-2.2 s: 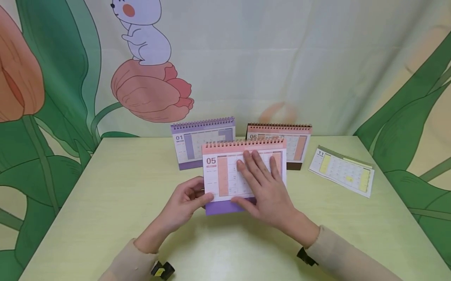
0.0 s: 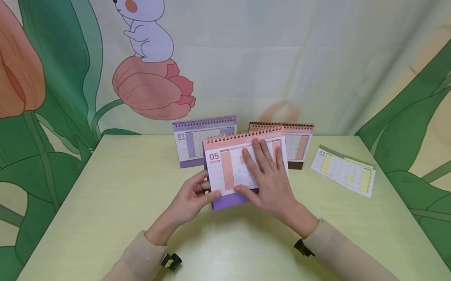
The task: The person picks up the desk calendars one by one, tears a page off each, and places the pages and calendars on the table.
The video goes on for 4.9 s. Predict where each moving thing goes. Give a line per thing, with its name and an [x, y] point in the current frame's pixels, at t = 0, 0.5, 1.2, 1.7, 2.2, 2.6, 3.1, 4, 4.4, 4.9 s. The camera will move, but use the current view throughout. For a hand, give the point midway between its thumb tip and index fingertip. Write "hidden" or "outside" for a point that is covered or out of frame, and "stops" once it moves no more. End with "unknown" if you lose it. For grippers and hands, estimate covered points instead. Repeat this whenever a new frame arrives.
left hand: [217, 177] [218, 179] [220, 181] [222, 183] [224, 184] [221, 179] [216, 174] stops
right hand: [234, 166] [233, 165] [235, 163] [236, 164] [239, 160] [241, 161] [242, 162] [242, 171] [244, 171] [247, 169]

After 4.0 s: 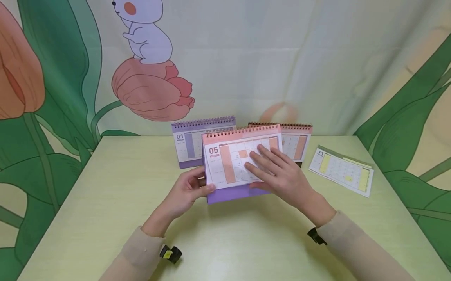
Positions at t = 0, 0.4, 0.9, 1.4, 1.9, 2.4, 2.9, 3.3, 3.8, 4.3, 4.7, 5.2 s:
right hand: [241, 171] [243, 171] [246, 170] [236, 171] [232, 175] [234, 173] [237, 171] [240, 168] [246, 171] [248, 172] stops

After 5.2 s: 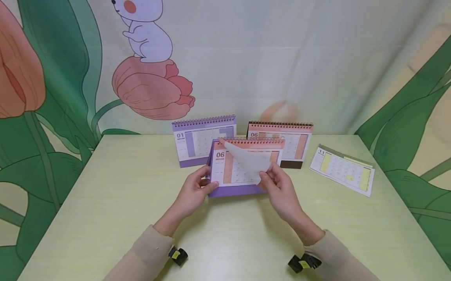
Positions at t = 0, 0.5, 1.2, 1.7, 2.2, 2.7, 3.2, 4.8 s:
purple desk calendar with pink pages: [245, 168] [244, 168] [242, 168] [241, 167] [237, 170] [235, 167] [229, 166] [188, 158]
pink May calendar page: [253, 156] [255, 156] [258, 155] [261, 153] [276, 150] [279, 148] [294, 141] [336, 139]
left hand: [215, 173] [214, 174] [213, 174] [214, 173] [209, 172] [206, 173] [199, 175] [165, 165]
right hand: [251, 170] [253, 165] [257, 163] [260, 161] [277, 153] [283, 146] [300, 139] [336, 137]

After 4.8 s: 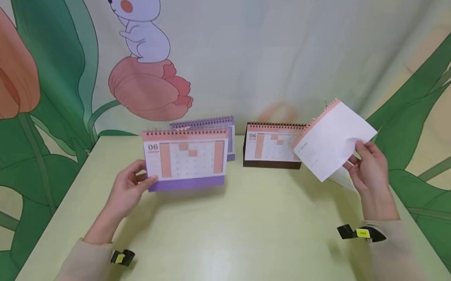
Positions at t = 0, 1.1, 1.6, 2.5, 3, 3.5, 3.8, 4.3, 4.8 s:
purple desk calendar with pink pages: [186, 159] [179, 157] [180, 157] [177, 158] [177, 158] [177, 158] [177, 158] [175, 158] [169, 159]
pink May calendar page: [334, 140] [346, 143] [358, 140] [352, 143] [361, 156] [354, 159] [349, 162] [345, 165] [344, 166]
left hand: [163, 166] [157, 167] [157, 168] [156, 168] [157, 168] [157, 169] [157, 169] [155, 169] [150, 170]
right hand: [335, 137] [339, 144] [348, 143] [336, 144] [326, 151] [317, 157] [313, 159] [308, 165] [306, 167]

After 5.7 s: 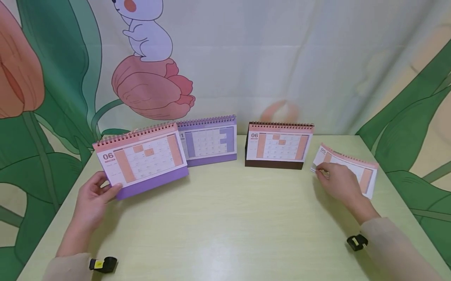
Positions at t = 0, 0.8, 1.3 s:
purple desk calendar with pink pages: [143, 160] [129, 159] hidden
left hand: [128, 172] [117, 171] unknown

